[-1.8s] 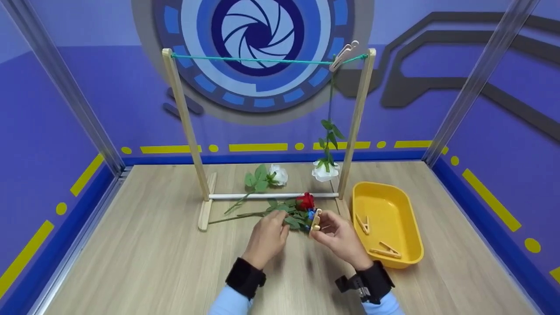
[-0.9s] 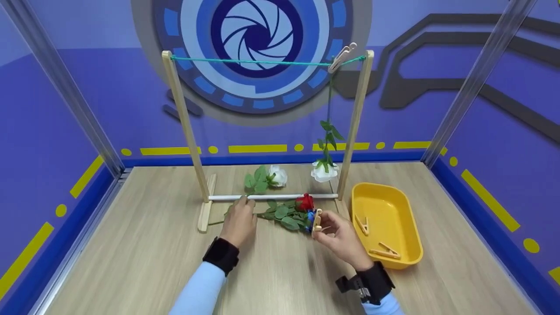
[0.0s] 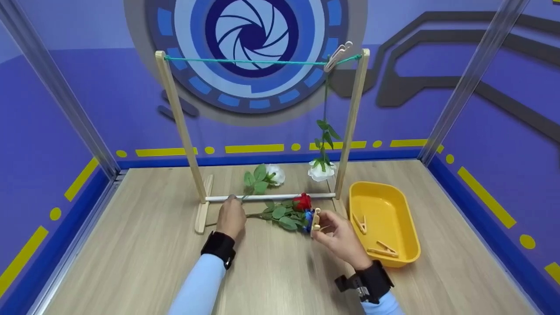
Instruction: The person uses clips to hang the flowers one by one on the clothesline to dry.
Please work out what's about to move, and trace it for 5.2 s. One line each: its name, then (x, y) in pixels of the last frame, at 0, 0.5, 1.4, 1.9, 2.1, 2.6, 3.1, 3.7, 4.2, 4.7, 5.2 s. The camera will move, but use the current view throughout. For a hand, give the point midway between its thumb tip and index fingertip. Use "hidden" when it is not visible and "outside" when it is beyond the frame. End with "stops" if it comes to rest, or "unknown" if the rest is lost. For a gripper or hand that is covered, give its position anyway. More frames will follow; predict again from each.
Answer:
white rose with short stem: (258, 184) (264, 183) (287, 221) (293, 229) (296, 234) (297, 244) (295, 253) (294, 252) (293, 252) (291, 247) (287, 245)
tan clip with hook: (315, 220) (319, 219) (331, 212) (332, 211) (331, 211) (330, 212) (327, 214) stops
left hand: (244, 211) (247, 212) (260, 234) (267, 240) (268, 243) (267, 252) (268, 259) (272, 256) (264, 256) (262, 250) (265, 230)
right hand: (315, 229) (319, 227) (330, 222) (329, 222) (329, 223) (329, 223) stops

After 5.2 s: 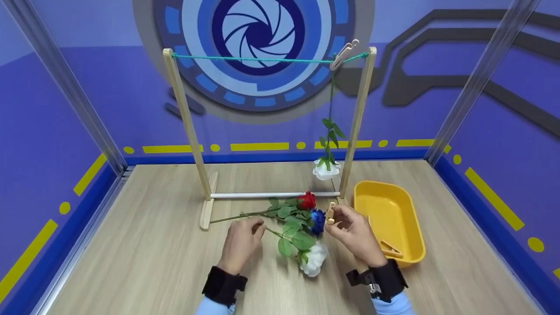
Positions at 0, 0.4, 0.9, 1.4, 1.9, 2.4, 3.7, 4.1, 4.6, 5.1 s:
white rose with short stem: (291, 242) (277, 237) (272, 234) (276, 228) (279, 214) (281, 195) (291, 143) (295, 137) (297, 129) (299, 122)
tan clip with hook: (330, 214) (330, 213) (330, 213) (331, 213) (332, 213) (333, 204) (319, 100) (316, 70) (315, 53) (316, 53)
left hand: (269, 228) (265, 215) (260, 216) (269, 204) (277, 187) (283, 168) (298, 116) (302, 107) (301, 100) (302, 94)
right hand: (330, 224) (329, 223) (330, 224) (330, 224) (330, 222) (331, 214) (319, 107) (316, 79) (314, 60) (316, 57)

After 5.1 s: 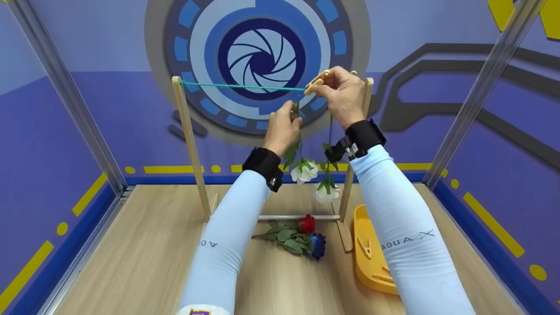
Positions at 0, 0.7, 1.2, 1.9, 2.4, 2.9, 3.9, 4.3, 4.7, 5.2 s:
tan clip with hook: (317, 82) (310, 90) stops
left hand: (303, 119) (305, 116) (308, 114) (306, 122) (305, 125) (291, 135) (264, 186) (263, 205) (264, 223) (269, 237)
right hand: (317, 86) (312, 93) (312, 94) (311, 95) (311, 94) (319, 103) (337, 183) (338, 206) (340, 221) (344, 237)

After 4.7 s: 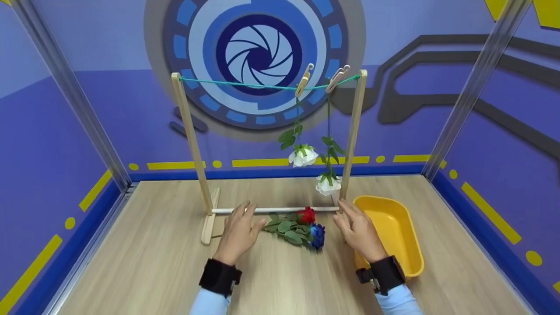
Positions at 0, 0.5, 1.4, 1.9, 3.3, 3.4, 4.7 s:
left hand: (264, 214) (270, 227) (277, 234) (288, 238) (342, 258) stops
right hand: (338, 211) (342, 227) (354, 233) (362, 238) (364, 245) stops

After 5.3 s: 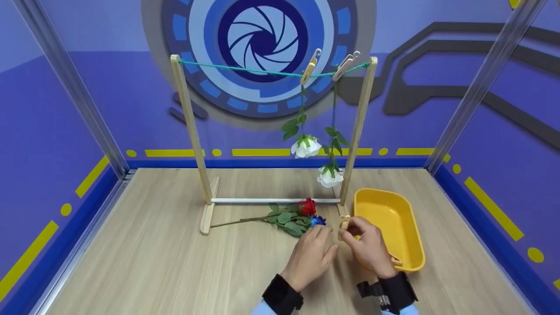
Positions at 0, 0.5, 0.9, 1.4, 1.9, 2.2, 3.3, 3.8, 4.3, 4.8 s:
tan clip with hook: (346, 226) (327, 228) stops
left hand: (339, 240) (329, 236) (323, 234) (321, 235) (323, 235) (324, 238) (301, 227) (276, 219) (264, 218) (262, 220)
right hand: (342, 231) (327, 234) (323, 230) (327, 225) (324, 229) (323, 236) stops

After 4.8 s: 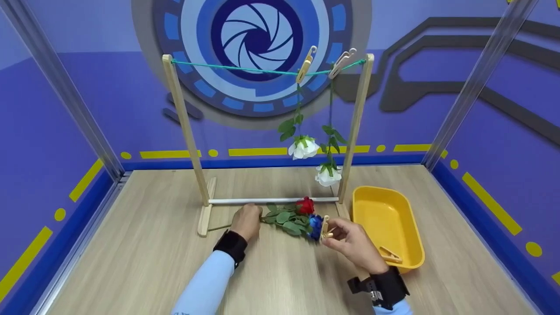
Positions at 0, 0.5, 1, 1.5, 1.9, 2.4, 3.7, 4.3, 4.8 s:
blue rose: (290, 222) (289, 221) (289, 225) (285, 234) (285, 235) (281, 235) (277, 241) (278, 241) (285, 235)
tan clip with hook: (325, 228) (323, 229) (323, 230) (323, 230) (321, 231) (322, 229) (323, 214) (314, 206) (306, 204)
left hand: (260, 220) (262, 216) (266, 209) (266, 207) (264, 211) (262, 211) (265, 208) stops
right hand: (323, 238) (323, 237) (322, 239) (322, 240) (321, 240) (321, 239) (322, 222) (315, 215) (305, 212)

